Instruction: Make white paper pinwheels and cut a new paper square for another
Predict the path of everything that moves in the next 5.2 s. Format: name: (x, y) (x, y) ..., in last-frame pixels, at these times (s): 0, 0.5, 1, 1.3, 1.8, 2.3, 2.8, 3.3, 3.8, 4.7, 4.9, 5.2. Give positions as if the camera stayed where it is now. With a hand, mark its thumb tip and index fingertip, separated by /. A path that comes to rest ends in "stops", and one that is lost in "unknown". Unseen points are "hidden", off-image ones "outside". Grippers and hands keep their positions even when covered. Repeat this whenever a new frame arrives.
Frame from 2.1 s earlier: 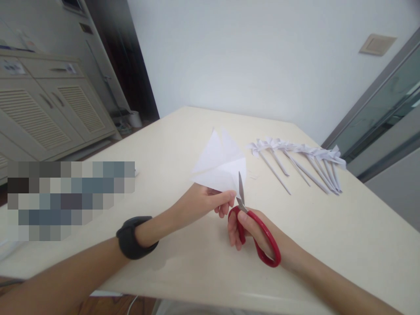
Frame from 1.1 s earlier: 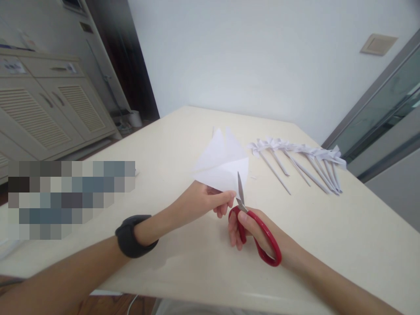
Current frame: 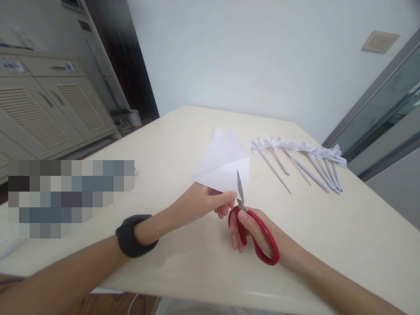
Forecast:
white paper square: (224, 164) (225, 164) (228, 165) (232, 165) (233, 166) (233, 168) (233, 168) (233, 170) (234, 171) (231, 174) stops
left hand: (238, 195)/(234, 209) (237, 196)/(233, 211) (236, 191)/(233, 208) (236, 193)/(232, 211) (239, 196)/(235, 213) (238, 198)/(234, 215) (237, 198)/(230, 217) (238, 200)/(230, 218) (239, 201)/(230, 218) (235, 191)/(227, 210) stops
right hand: (241, 209)/(230, 236) (241, 209)/(231, 235) (240, 209)/(231, 234) (241, 211)/(230, 234) (246, 205)/(229, 233) (245, 206)/(226, 229) (244, 205)/(226, 228) (244, 205)/(223, 227) (243, 206)/(224, 227) (244, 207)/(226, 234) stops

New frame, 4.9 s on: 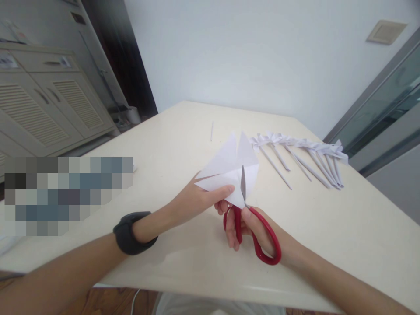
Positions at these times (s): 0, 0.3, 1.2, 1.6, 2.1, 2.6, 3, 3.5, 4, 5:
white paper square: (232, 170) (232, 171) (234, 173) (236, 175) (236, 176) (234, 176) (235, 176) (235, 176) (201, 140) (246, 173)
red-handled scissors: (249, 218) (250, 218) (251, 217) (250, 217) (251, 217) (250, 216) (250, 215) (250, 215) (244, 222) (275, 188)
left hand: (235, 188)/(226, 206) (236, 189)/(226, 208) (236, 191)/(227, 210) (237, 193)/(229, 211) (237, 195)/(229, 213) (237, 195)/(228, 214) (239, 195)/(228, 215) (240, 195)/(228, 215) (211, 160)/(205, 181) (238, 194)/(226, 207)
right hand: (244, 203)/(226, 231) (244, 204)/(224, 229) (248, 203)/(228, 233) (247, 202)/(226, 231) (249, 201)/(225, 228) (241, 207)/(226, 231) (241, 207)/(228, 235) (241, 208)/(231, 234) (235, 217)/(228, 244) (260, 186)/(260, 193)

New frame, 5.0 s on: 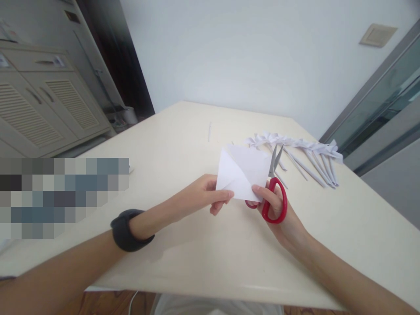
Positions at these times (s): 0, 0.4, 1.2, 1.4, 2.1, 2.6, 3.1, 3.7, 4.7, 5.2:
white paper square: (243, 173) (240, 171) (238, 172) (229, 161) (217, 148) (225, 154) (224, 153) (223, 152) (228, 152) (230, 153)
red-handled scissors: (271, 188) (266, 190) (267, 194) (265, 192) (244, 215) (246, 217) (246, 215) (245, 215) (244, 217) (243, 217)
left hand: (235, 194)/(222, 207) (234, 189)/(221, 207) (236, 200)/(230, 215) (231, 186)/(222, 206) (223, 175)/(215, 198) (229, 182)/(230, 204) (230, 183)/(232, 206) (230, 182)/(228, 206) (229, 185)/(226, 207) (230, 187)/(226, 207)
right hand: (256, 186)/(257, 192) (254, 189)/(251, 189) (245, 197)/(245, 199) (249, 195)/(248, 200) (236, 208)/(225, 226) (239, 208)/(222, 224) (245, 203)/(224, 233) (252, 201)/(222, 235) (239, 205)/(227, 228) (238, 207)/(226, 228)

